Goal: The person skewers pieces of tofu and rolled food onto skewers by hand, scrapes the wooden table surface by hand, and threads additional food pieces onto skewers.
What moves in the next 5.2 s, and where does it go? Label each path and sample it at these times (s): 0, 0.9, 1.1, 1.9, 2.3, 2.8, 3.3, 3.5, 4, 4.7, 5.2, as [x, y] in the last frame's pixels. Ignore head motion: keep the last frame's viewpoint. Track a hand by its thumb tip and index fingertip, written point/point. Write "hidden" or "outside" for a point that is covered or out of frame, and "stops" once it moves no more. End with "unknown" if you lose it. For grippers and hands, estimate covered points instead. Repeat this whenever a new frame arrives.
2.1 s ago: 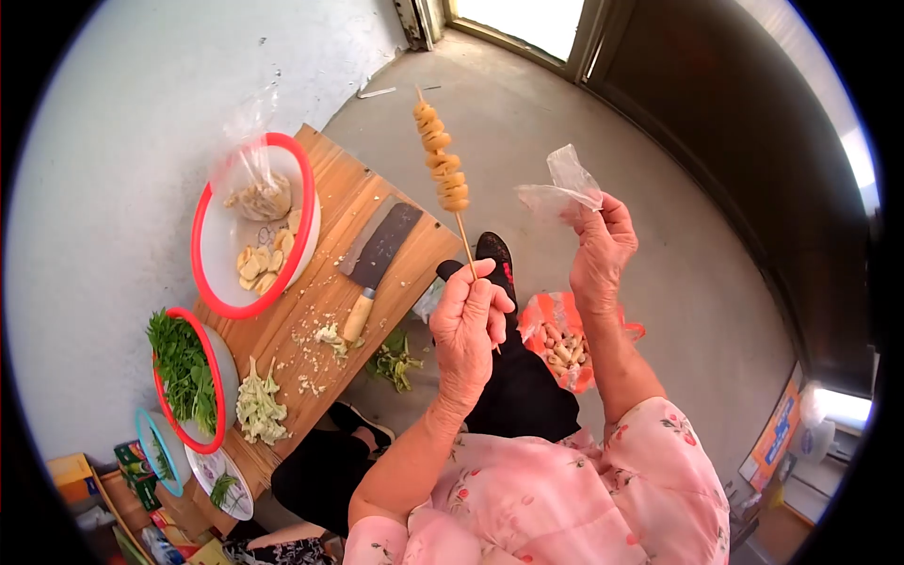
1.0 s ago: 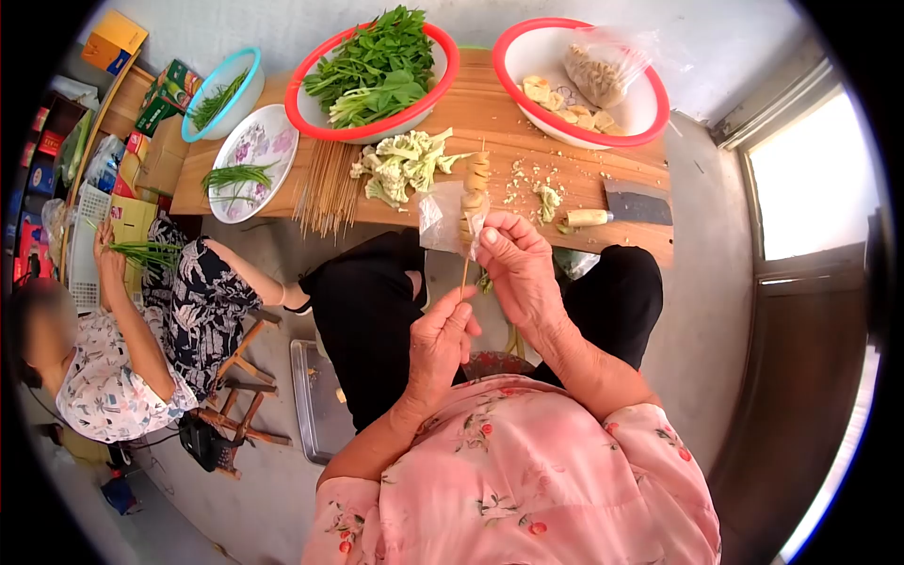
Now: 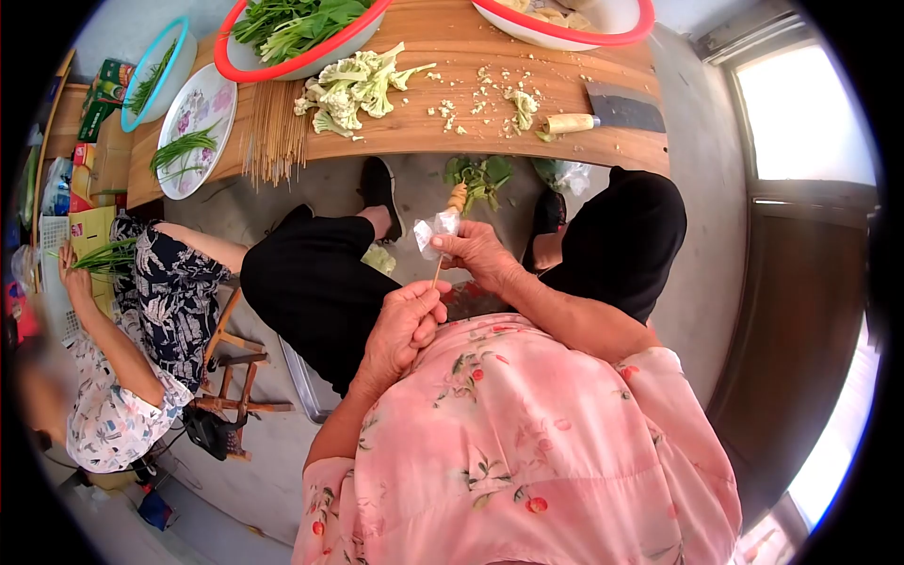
bamboo skewer: [441, 263] [447, 261] [450, 255] [434, 229] [228, 190] [241, 146] hidden hidden hidden hidden hidden
white tissue: [435, 232] [455, 211] [461, 206] [486, 196] hidden hidden hidden hidden hidden hidden hidden
right hand: [434, 239]/[431, 235] [448, 211]/[451, 220] [453, 206]/[456, 215] [487, 191]/[489, 206] [494, 199]/[493, 207] [504, 214]/[502, 218] [501, 213]/[499, 219] [498, 217]/[498, 226] [481, 221]/[483, 226] [479, 226]/[480, 231] [485, 228]/[487, 233]

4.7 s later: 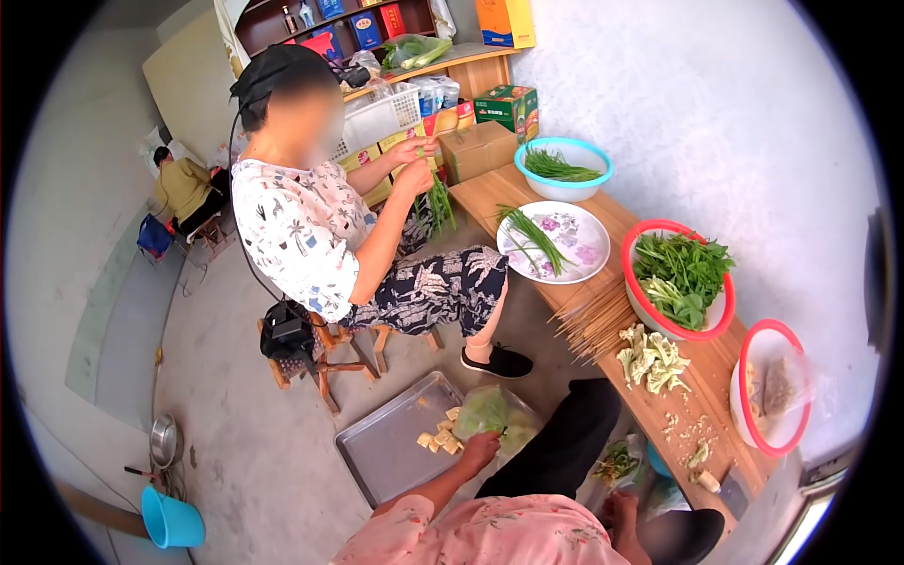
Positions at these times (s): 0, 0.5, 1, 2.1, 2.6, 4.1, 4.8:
clear empty plastic bag: hidden hidden hidden hidden hidden [494, 133] [677, 406]
left hand: [497, 444]/[499, 436] [506, 429]/[499, 410] [465, 220]/[442, 194] [423, 186]/[383, 166] [425, 192]/[387, 172] [532, 135]/[515, 140] [669, 403]/[669, 399]
right hand: [614, 492]/[610, 495] [612, 495]/[608, 499] [608, 494]/[603, 501] [608, 497]/[605, 504] [609, 496]/[605, 504] [613, 505]/[610, 516] [682, 441]/[699, 425]

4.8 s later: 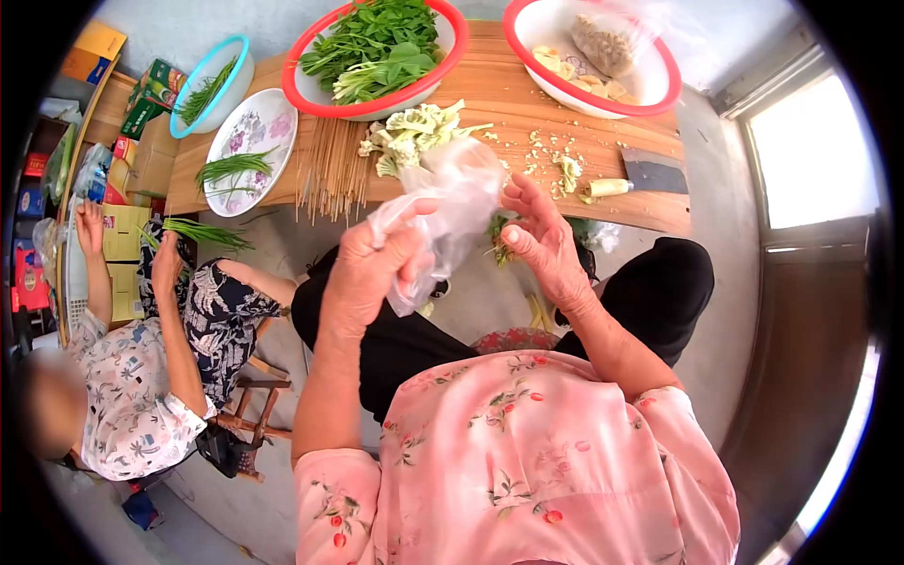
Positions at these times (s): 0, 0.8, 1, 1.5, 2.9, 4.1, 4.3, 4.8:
clear empty plastic bag: [441, 212] [483, 291] [482, 275] [495, 271] [559, 259] [552, 236] [551, 240] [556, 245]
left hand: [417, 229]/[427, 210] [486, 312]/[478, 263] [437, 287]/[431, 256] [419, 243]/[419, 220] [517, 236]/[507, 227] [521, 232]/[509, 225] [526, 234]/[515, 227] [522, 238]/[514, 234]
right hand: [501, 234]/[517, 180] [486, 238]/[499, 208] [538, 217]/[531, 215] [573, 214]/[564, 212] [624, 185]/[632, 197] [650, 113]/[650, 117] [614, 172]/[642, 184] [640, 180]/[646, 181]

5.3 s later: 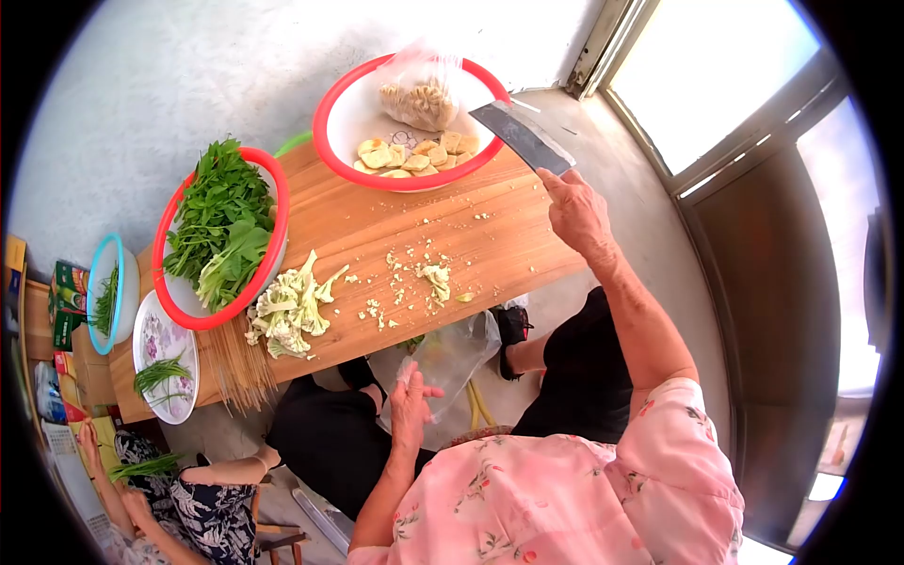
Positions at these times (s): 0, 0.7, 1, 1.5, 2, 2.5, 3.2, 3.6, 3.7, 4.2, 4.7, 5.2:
clear empty plastic bag: [452, 356] [448, 349] [447, 350] [441, 352] [444, 358] [441, 349] [421, 364] [420, 364] [422, 362] [433, 352] [440, 355] [442, 352]
cleaver with wooden handle: [525, 141] [488, 107] [487, 109] [495, 113] stops
left hand: [415, 372]/[416, 366] [417, 369]/[420, 366] [414, 368]/[415, 365] [413, 366]/[416, 363] [412, 365]/[417, 364] [409, 365]/[414, 362] [402, 370]/[411, 368] [403, 370]/[411, 366] [405, 370]/[412, 367] [406, 367]/[412, 363] [397, 361]/[399, 355] [394, 358]/[394, 350]
right hand: [562, 200]/[546, 171] [513, 114]/[513, 117] [523, 116]/[521, 117] [500, 201]/[524, 175] [471, 185]/[470, 165] [433, 235]/[440, 200] [351, 231]/[344, 204] [371, 260]/[355, 236] [373, 238]/[364, 212] [413, 264]/[404, 233] [521, 233]/[536, 221] [478, 233]/[474, 222]

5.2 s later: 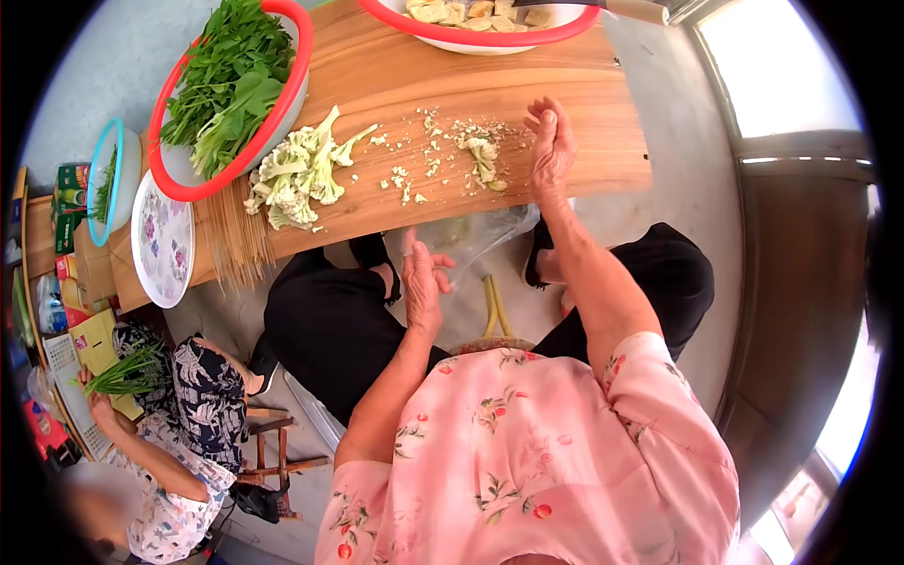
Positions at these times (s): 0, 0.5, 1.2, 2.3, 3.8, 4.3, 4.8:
clear empty plastic bag: [473, 243] [457, 245] [449, 246] [443, 241] [448, 234] stops
cauliflower stem scrap: [482, 157] [455, 190] [443, 244] [426, 247] stops
cauliflower crumbs: [428, 150] [428, 150] [417, 162] [429, 173] [421, 186] stops
left hand: [416, 241]/[416, 231] [402, 239]/[407, 228] [399, 239]/[402, 228] [390, 238]/[394, 228] [396, 241]/[401, 232] [388, 239]/[391, 230] [384, 238]/[390, 227]
right hand: [545, 113]/[540, 100] [465, 201]/[464, 195] [447, 182]/[440, 165] [353, 169]/[350, 144] [358, 161]/[350, 135] [402, 152]/[392, 115] [399, 167]/[384, 145]

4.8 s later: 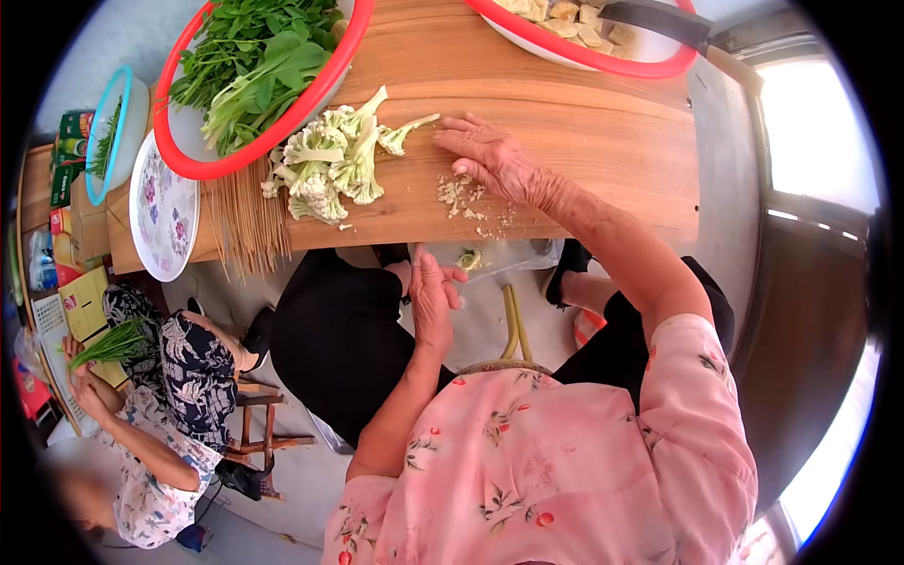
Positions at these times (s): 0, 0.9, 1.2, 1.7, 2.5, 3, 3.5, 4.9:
clear empty plastic bag: [497, 260] [504, 264] [515, 262] [510, 260] [492, 263] [482, 277] [493, 269] [481, 279]
cauliflower stem scrap: [469, 260] [479, 265] [484, 266] [484, 263] [463, 264] [464, 270] [467, 271] [463, 279]
cauliflower crumbs: [469, 202] [475, 213] [483, 211] [478, 212] [467, 225] [481, 197] [462, 220] hidden
right hand: [458, 181]/[442, 149] [502, 228]/[501, 158] [619, 158]/[655, 137] [524, 201]/[535, 137] [430, 206]/[424, 146] [462, 265]/[442, 211] [465, 246]/[461, 173] [468, 275]/[466, 215]

